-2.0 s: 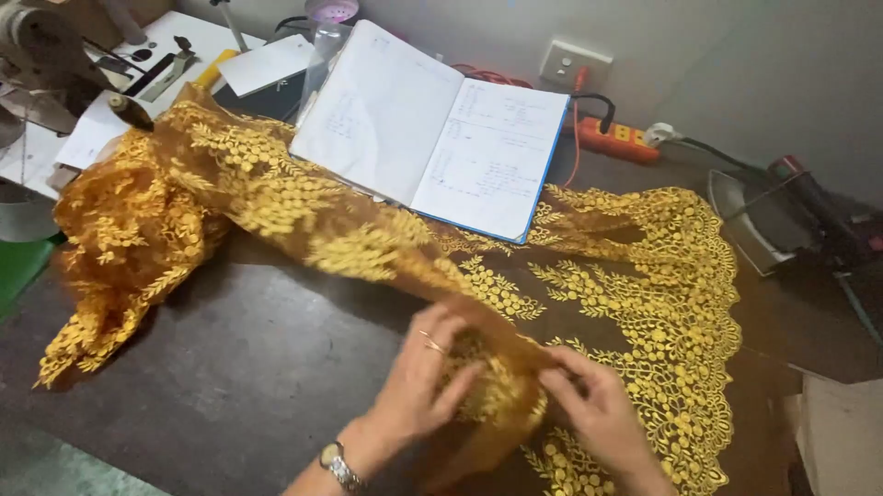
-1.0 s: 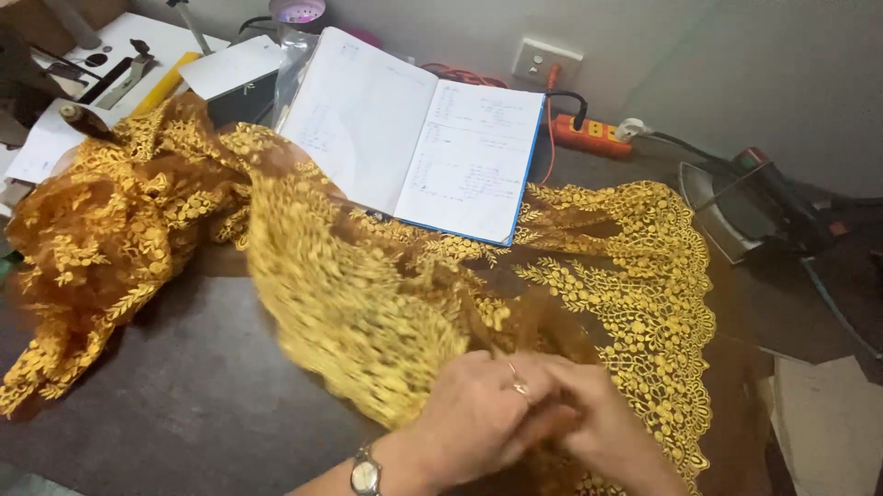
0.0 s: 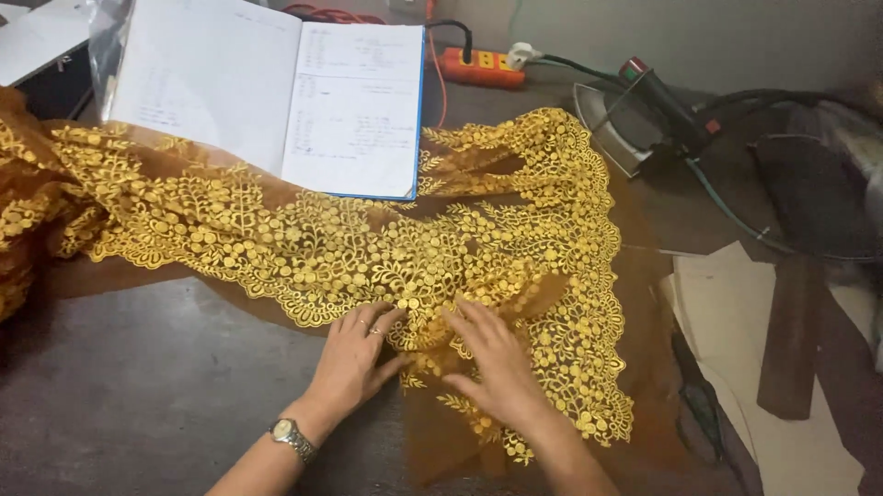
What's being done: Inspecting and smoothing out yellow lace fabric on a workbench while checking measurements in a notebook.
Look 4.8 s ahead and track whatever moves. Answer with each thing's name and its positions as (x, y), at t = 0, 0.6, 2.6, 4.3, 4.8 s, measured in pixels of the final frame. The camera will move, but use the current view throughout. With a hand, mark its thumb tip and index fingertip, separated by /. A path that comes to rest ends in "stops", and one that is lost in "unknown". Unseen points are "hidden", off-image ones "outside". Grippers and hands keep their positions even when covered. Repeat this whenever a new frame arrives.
yellow embroidered lace fabric: (359, 255) (367, 253) (325, 308) (247, 303) (243, 382)
left hand: (412, 360)/(404, 310) (389, 361)/(397, 313) (455, 459)/(484, 382) (323, 241)/(335, 250) (195, 480)/(190, 418)
right hand: (445, 379)/(440, 310) (562, 307)/(550, 311) (592, 324)/(575, 317) (451, 284)/(446, 288) (547, 355)/(571, 317)

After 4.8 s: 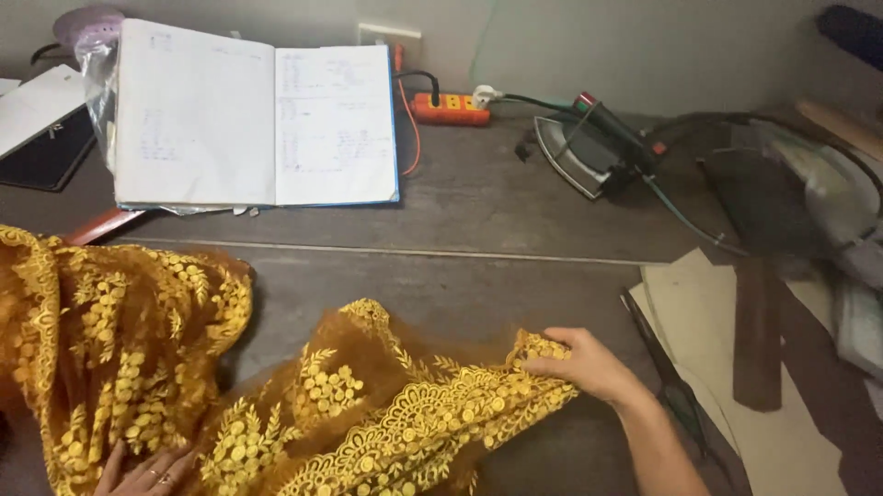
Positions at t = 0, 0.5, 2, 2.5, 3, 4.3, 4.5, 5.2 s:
yellow embroidered lace fabric: (235, 406) (128, 494) (237, 442) (318, 471) (365, 348) (402, 364) (400, 368) (396, 385)
left hand: outside/(181, 448) (18, 280)/(25, 248) unknown
right hand: (523, 362)/(546, 329) (466, 448)/(472, 430) (690, 362)/(683, 345) outside (617, 436)/(610, 435) (614, 400)/(608, 406) (613, 404)/(607, 405) (625, 403)/(612, 400)

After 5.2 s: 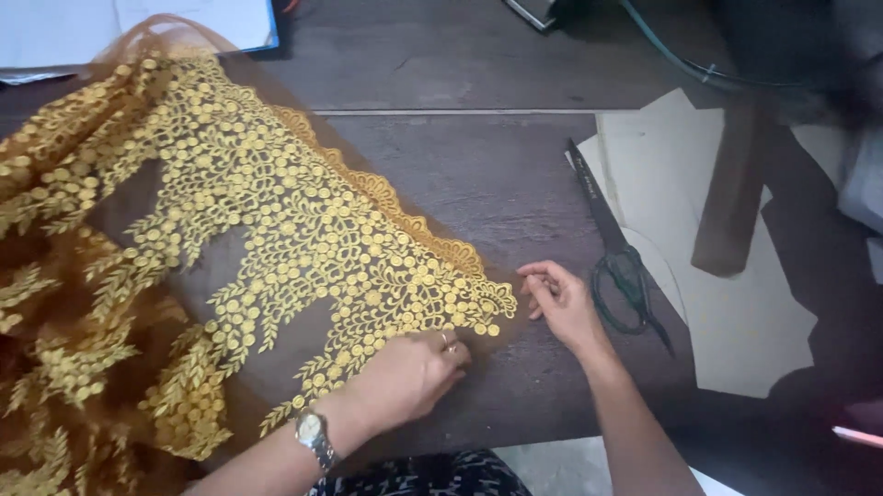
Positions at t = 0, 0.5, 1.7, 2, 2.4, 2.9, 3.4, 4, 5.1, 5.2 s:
yellow embroidered lace fabric: (214, 262) (177, 275) (189, 268) (219, 259) (210, 251) (228, 223) (237, 193) (219, 184) (224, 183) (225, 190)
left hand: (464, 370)/(461, 367) (388, 364)/(405, 340) (392, 421)/(376, 400) (357, 457)/(358, 442) (359, 301)/(359, 302) (341, 200)/(363, 171) (354, 186)/(367, 175) (239, 44)/(224, 37) (279, 87)/(280, 72) (302, 119)/(306, 96)
right hand: (529, 278)/(517, 276) (438, 367)/(436, 359) (516, 283)/(519, 281) (500, 293)/(502, 268) (510, 285)/(508, 281) (505, 281)/(504, 267) (509, 272)/(504, 260) (447, 260)/(438, 244) (458, 260)/(454, 259) (458, 260)/(453, 258)

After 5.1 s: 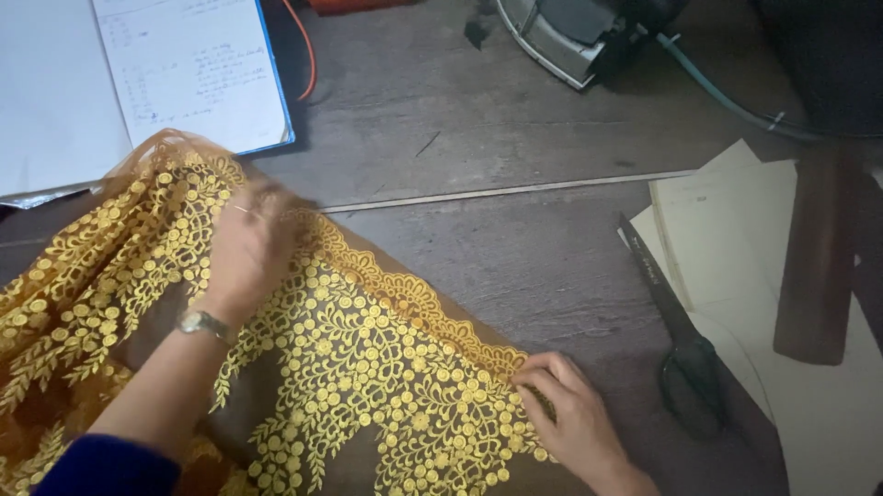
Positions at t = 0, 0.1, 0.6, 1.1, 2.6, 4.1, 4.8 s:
yellow embroidered lace fabric: (255, 344) (256, 352) (256, 347) (262, 330) (308, 330) (294, 342) (263, 341)
left hand: (304, 212)/(305, 199) (332, 247)/(334, 217) (325, 254)/(307, 207) (414, 335)/(414, 279) (503, 414)/(523, 390) (508, 421)/(521, 384) (499, 390)/(495, 337)
right hand: (519, 393)/(513, 387) (519, 393)/(512, 386) (522, 391)/(515, 387) (537, 390)/(530, 382) (607, 402)/(596, 390) (568, 399)/(554, 367) (540, 412)/(525, 379)

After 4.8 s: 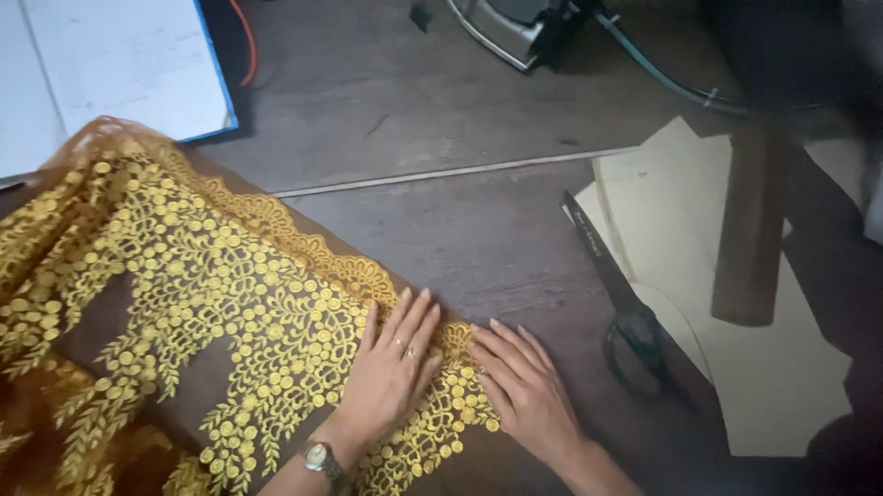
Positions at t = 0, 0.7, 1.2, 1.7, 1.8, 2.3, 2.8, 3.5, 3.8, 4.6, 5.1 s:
yellow embroidered lace fabric: (200, 317) (170, 329) (168, 325) (177, 323) (180, 323) (177, 318) (178, 317) (182, 323) (208, 324) (196, 333) (119, 387)
left hand: (445, 358)/(439, 307) (406, 307)/(389, 252) (275, 218)/(245, 185) (220, 197)/(217, 186) (221, 198)/(218, 189) (275, 225)/(255, 189) (308, 243)/(294, 197) (306, 238)/(329, 220) (268, 204)/(281, 185) (256, 224)/(259, 209) (205, 268)/(208, 266)
right hand: (481, 375)/(467, 346) (435, 383)/(440, 325) (434, 384)/(440, 324) (436, 383)/(440, 324) (436, 384)/(441, 324) (435, 383)/(440, 325) (434, 383)/(439, 324) (451, 366)/(457, 312) (477, 344)/(487, 323) (468, 366)/(485, 369) (438, 435)/(439, 421)

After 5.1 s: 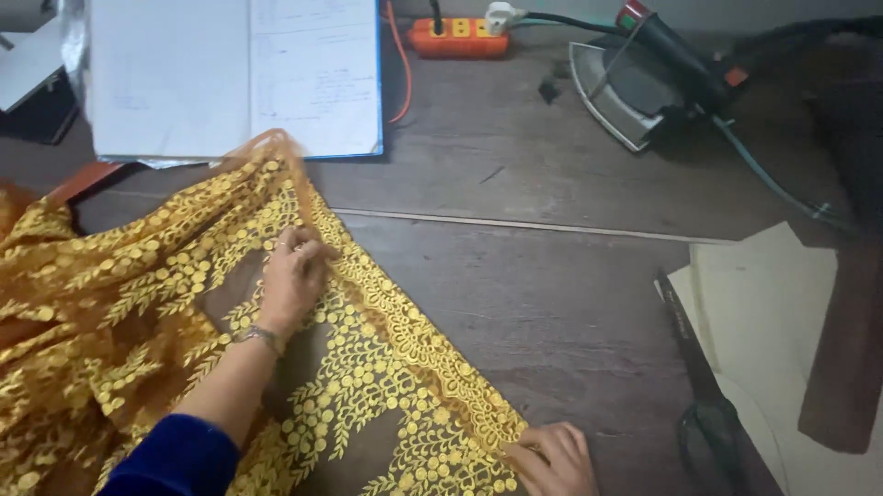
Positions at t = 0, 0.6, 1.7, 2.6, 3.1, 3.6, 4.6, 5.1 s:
left hand: (333, 259)/(335, 258) (332, 257)/(335, 255) (328, 261)/(335, 252) (326, 256)/(323, 243) stops
right hand: (500, 463)/(504, 449) (501, 457)/(502, 446) (502, 457)/(504, 447) (513, 455)/(514, 443) stops

